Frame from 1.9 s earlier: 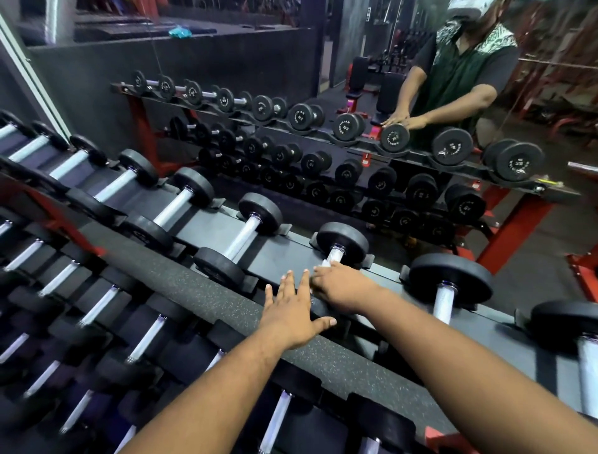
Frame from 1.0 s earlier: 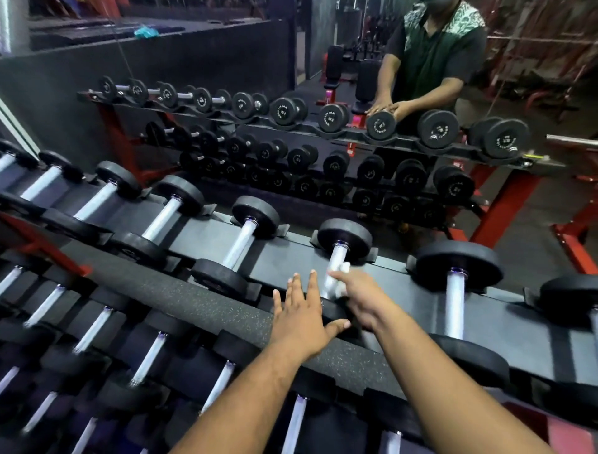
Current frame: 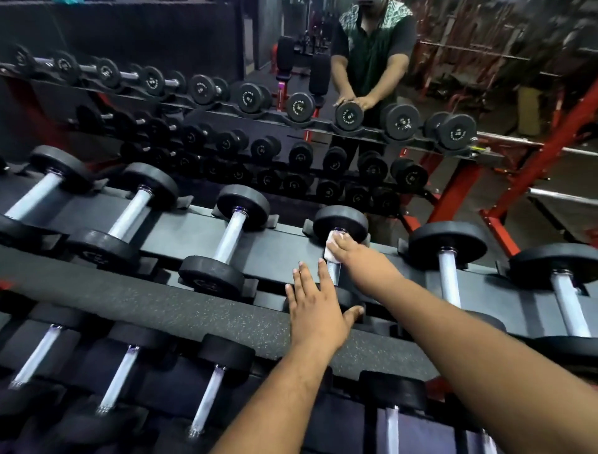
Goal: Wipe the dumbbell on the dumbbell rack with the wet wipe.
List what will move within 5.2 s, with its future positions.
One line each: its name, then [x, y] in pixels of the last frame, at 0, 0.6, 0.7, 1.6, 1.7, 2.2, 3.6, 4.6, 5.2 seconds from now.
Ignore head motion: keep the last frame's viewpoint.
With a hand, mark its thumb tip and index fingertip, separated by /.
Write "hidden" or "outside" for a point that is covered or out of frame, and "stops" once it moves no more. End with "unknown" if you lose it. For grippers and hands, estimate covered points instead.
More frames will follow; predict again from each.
white wet wipe: [332, 248] [423, 283] [464, 277] [453, 289] [449, 268] [456, 274] [454, 271] [469, 298] [448, 279]
left hand: [359, 300]/[316, 255] [426, 322]/[373, 271] [463, 331]/[402, 280] [505, 328]/[447, 283] [504, 327]/[446, 283] [503, 329]/[442, 284] [501, 329]/[444, 282] [503, 331]/[444, 284] [505, 331]/[444, 284]
right hand: [350, 264]/[326, 246] [448, 292]/[427, 279] [482, 291]/[460, 274] [484, 301]/[449, 283] [471, 291]/[442, 267] [460, 294]/[448, 287] [452, 253]/[441, 263] [459, 294]/[453, 300] [462, 294]/[443, 278]

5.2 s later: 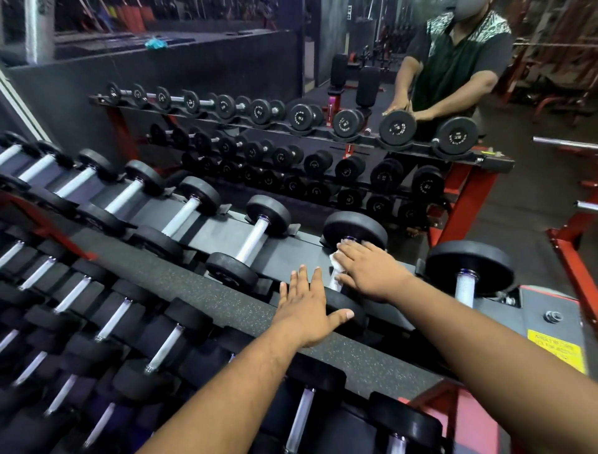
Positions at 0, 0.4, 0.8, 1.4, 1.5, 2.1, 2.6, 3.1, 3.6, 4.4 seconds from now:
white wet wipe: [336, 265] [338, 260] [348, 256] [349, 275] [355, 266] [346, 260] [353, 265] [344, 255] [347, 264] [351, 281]
right hand: [335, 277]/[342, 266] [350, 278]/[334, 260] [349, 282]/[340, 264] [344, 271]/[341, 288] [349, 258]/[343, 261] [341, 243]/[336, 251] [342, 248]/[338, 259] [357, 269]/[345, 244] [352, 287]/[326, 276] [351, 288]/[346, 290]

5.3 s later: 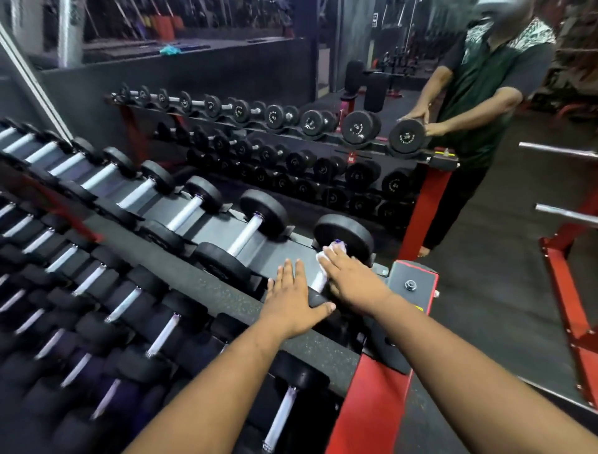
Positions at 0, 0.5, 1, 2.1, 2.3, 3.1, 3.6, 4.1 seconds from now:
white wet wipe: [325, 256] [316, 283] [324, 264] [322, 277] [328, 281] [335, 247] [318, 280] [337, 248]
right hand: [333, 282]/[320, 256] [329, 295]/[311, 276] [316, 252]/[320, 258] [316, 260]/[315, 269] [318, 268]/[317, 276] [326, 282]/[322, 270] [325, 287]/[313, 273] [326, 280]/[316, 264]

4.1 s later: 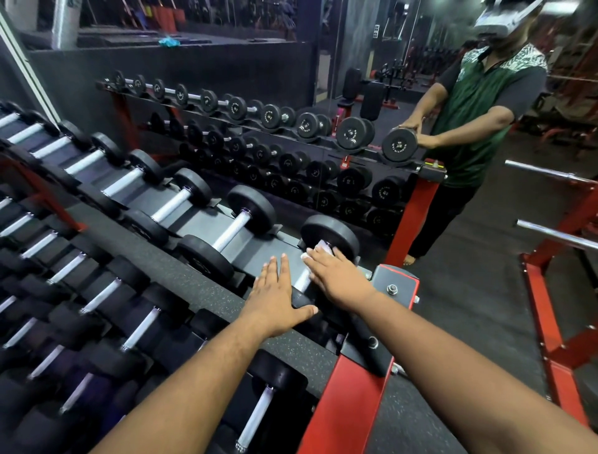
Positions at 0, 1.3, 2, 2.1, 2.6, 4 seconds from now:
white wet wipe: [322, 248] [306, 284] [305, 264] [308, 276] [311, 261] [317, 254]
right hand: [310, 279]/[301, 263] [297, 282]/[293, 286] [300, 256]/[301, 261] [306, 266]/[304, 269] [319, 279]/[313, 271] [311, 274]/[310, 254]

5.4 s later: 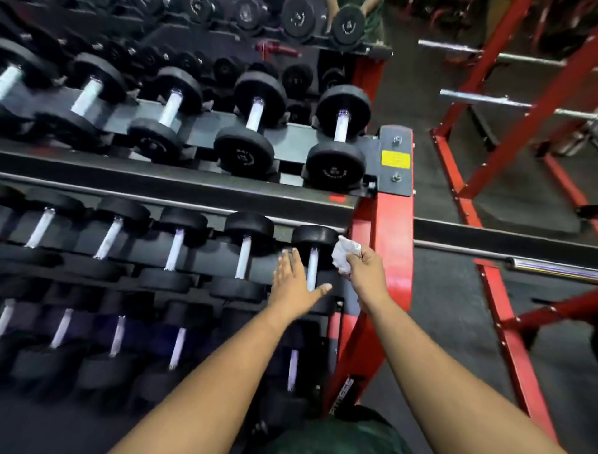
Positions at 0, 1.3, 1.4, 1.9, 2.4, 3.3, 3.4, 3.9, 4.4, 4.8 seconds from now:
white wet wipe: [345, 254] [315, 265] [313, 262] [305, 259] [313, 261] [307, 280] [309, 284] [312, 259] [305, 273] [306, 281]
left hand: [329, 286]/[289, 251] [326, 303]/[279, 295] stops
right hand: [349, 262]/[338, 248] [311, 268]/[307, 262] [307, 260]/[307, 258] [302, 252]/[302, 253] [303, 259]/[305, 260] [300, 274]/[302, 276] [300, 277]/[302, 278] [319, 267]/[314, 260] [316, 282]/[299, 281] [315, 275]/[298, 272]

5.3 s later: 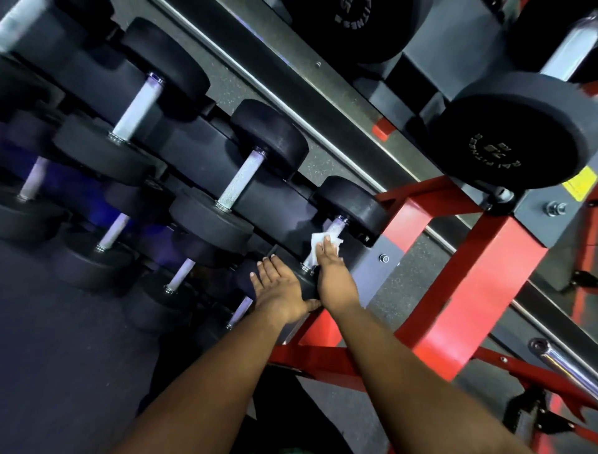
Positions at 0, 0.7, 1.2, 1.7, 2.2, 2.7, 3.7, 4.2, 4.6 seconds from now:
white wet wipe: [324, 245] [333, 236] [316, 256] [333, 230] [324, 234] [327, 235] [325, 234] [312, 264] [267, 203]
left hand: [321, 303]/[268, 257] [320, 302]/[268, 256] [320, 301]/[269, 255] [320, 302]/[268, 256] [320, 302]/[269, 256] [320, 301]/[268, 255] [320, 301]/[268, 256] [315, 296]/[266, 249] [242, 241]/[191, 197]
right hand: [329, 271]/[322, 240] [323, 237]/[322, 233] [306, 252]/[307, 254] [319, 230]/[328, 229] [320, 219]/[326, 222] [304, 242]/[311, 242] [327, 251]/[313, 234] [322, 268]/[305, 258] [271, 206]/[260, 194]

